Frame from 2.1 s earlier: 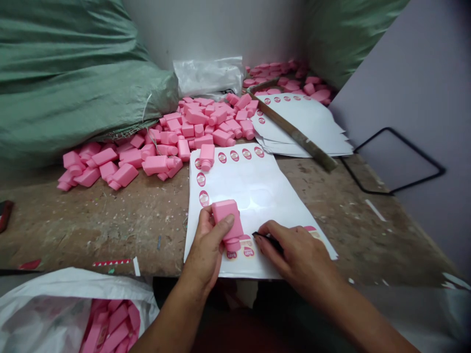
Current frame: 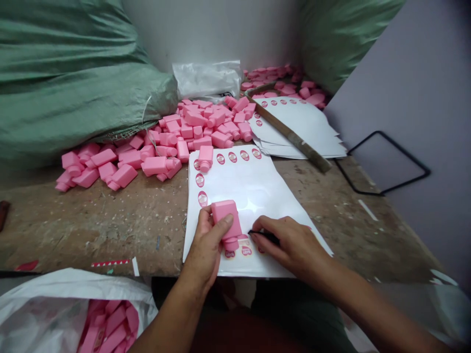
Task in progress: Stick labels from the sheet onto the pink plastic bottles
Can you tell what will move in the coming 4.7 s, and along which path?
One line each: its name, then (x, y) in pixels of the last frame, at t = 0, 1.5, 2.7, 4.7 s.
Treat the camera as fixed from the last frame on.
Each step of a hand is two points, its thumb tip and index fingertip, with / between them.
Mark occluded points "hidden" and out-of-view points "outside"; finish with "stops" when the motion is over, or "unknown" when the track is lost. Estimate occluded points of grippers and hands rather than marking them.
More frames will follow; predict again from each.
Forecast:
pink plastic bottle: (227, 224) (223, 221) (247, 248) hidden
black pen-like tool: (266, 235) (263, 237) (290, 234) (256, 237)
left hand: (232, 213)/(224, 207) (226, 212)/(220, 205) (221, 218)/(239, 213) unknown
right hand: (257, 234)/(255, 237) (250, 234)/(261, 240) (261, 229)/(274, 242) (248, 233)/(241, 234)

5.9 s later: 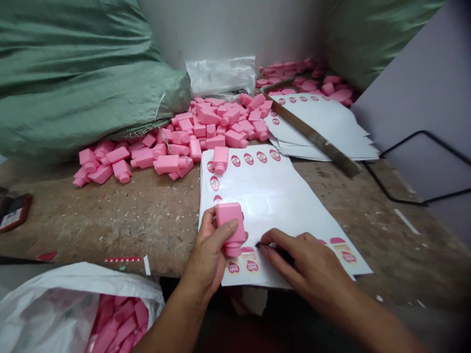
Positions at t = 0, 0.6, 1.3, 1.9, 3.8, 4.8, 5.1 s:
pink plastic bottle: (230, 227) (231, 227) (230, 228) (257, 245) hidden hidden hidden
pink plastic bottle: (121, 172) (121, 172) (121, 172) (121, 172) (109, 168) (224, 222) (225, 224)
black pen-like tool: (277, 250) (275, 250) (279, 252) (305, 236) (266, 248) (267, 252) (265, 252)
pink and cream label: (250, 261) (250, 261) (250, 260) (262, 249) hidden hidden hidden
left hand: (237, 218)/(228, 209) (238, 218)/(228, 209) (234, 219)/(228, 210) (228, 214)/(242, 208) (128, 164)/(121, 161) (228, 217)/(224, 206) (231, 220)/(227, 208)
right hand: (264, 247)/(260, 250) (264, 245)/(259, 250) (257, 244)/(274, 256) (268, 228)/(288, 245) (253, 248)/(249, 243) (257, 243)/(255, 249) (256, 245)/(254, 252)

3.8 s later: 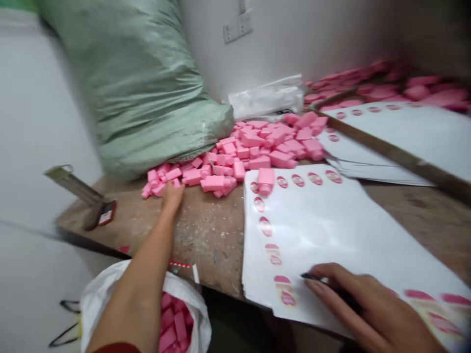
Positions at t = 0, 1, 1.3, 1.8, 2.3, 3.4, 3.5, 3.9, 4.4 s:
pink plastic bottle: (174, 184) (278, 245) (279, 247) (276, 246) (276, 245) (275, 244) (277, 245) (292, 255) (322, 278)
black pen-like tool: (335, 287) (336, 293) (333, 292) (334, 292) (334, 290) (326, 289) (326, 291) (395, 289) (382, 275)
pink and cream label: (285, 291) (285, 291) (285, 291) (285, 291) (285, 291) (300, 289) (303, 291) (366, 304) (363, 291)
left hand: (183, 180)/(178, 178) (282, 240)/(276, 228) (286, 244)/(279, 232) (278, 240)/(273, 226) (280, 241)/(277, 231) (270, 233)/(273, 227) (270, 233)/(274, 228) (291, 242)/(286, 231) (284, 239)/(308, 239)
right hand: (315, 283)/(308, 277) (320, 278)/(318, 286) (320, 279)/(317, 289) (322, 280)/(319, 286) (315, 280)/(315, 285) (305, 277)/(317, 287) (307, 276)/(321, 291) (337, 267)/(373, 295) (331, 259)/(359, 285)

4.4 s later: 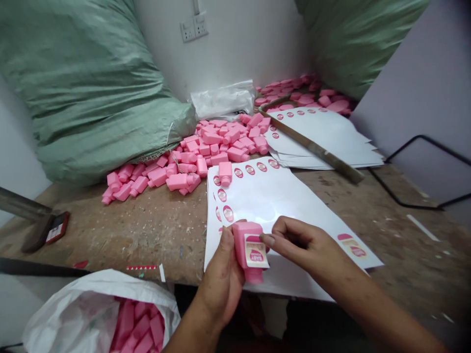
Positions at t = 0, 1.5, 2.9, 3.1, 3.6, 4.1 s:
pink plastic bottle: (138, 185) (137, 183) (219, 210) (218, 210) (217, 210) (227, 219)
black pen-like tool: (291, 238) (276, 242) (257, 228) (258, 227) (254, 229) (278, 219)
pink and cream label: hidden (234, 235) (234, 235) (234, 235) (236, 235) (247, 233)
left hand: (226, 224)/(248, 221) (149, 180)/(144, 177) (223, 208)/(221, 199) (222, 209)/(220, 200) (216, 204)/(218, 198) (224, 207)/(227, 201)
right hand: (261, 233)/(280, 249) (256, 240)/(257, 244) (250, 226)/(249, 230) (248, 225)/(248, 231) (242, 225)/(250, 232) (252, 217)/(269, 231)

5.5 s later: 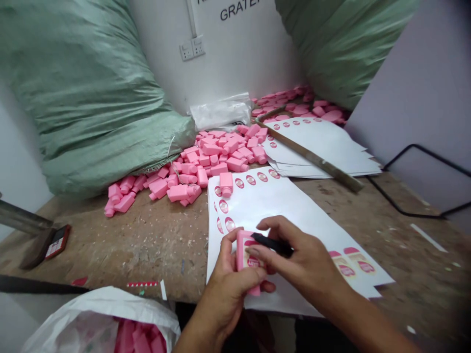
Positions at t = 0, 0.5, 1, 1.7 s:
pink plastic bottle: (226, 184) (226, 184) (225, 179) (236, 242)
black pen-like tool: (273, 245) (302, 243) (294, 253) (352, 236)
white label sheet: (282, 231) (282, 231) (289, 227) (270, 234)
right hand: (257, 238)/(262, 231) (278, 239)/(282, 239) (277, 247)/(276, 250) (334, 232)/(332, 239)

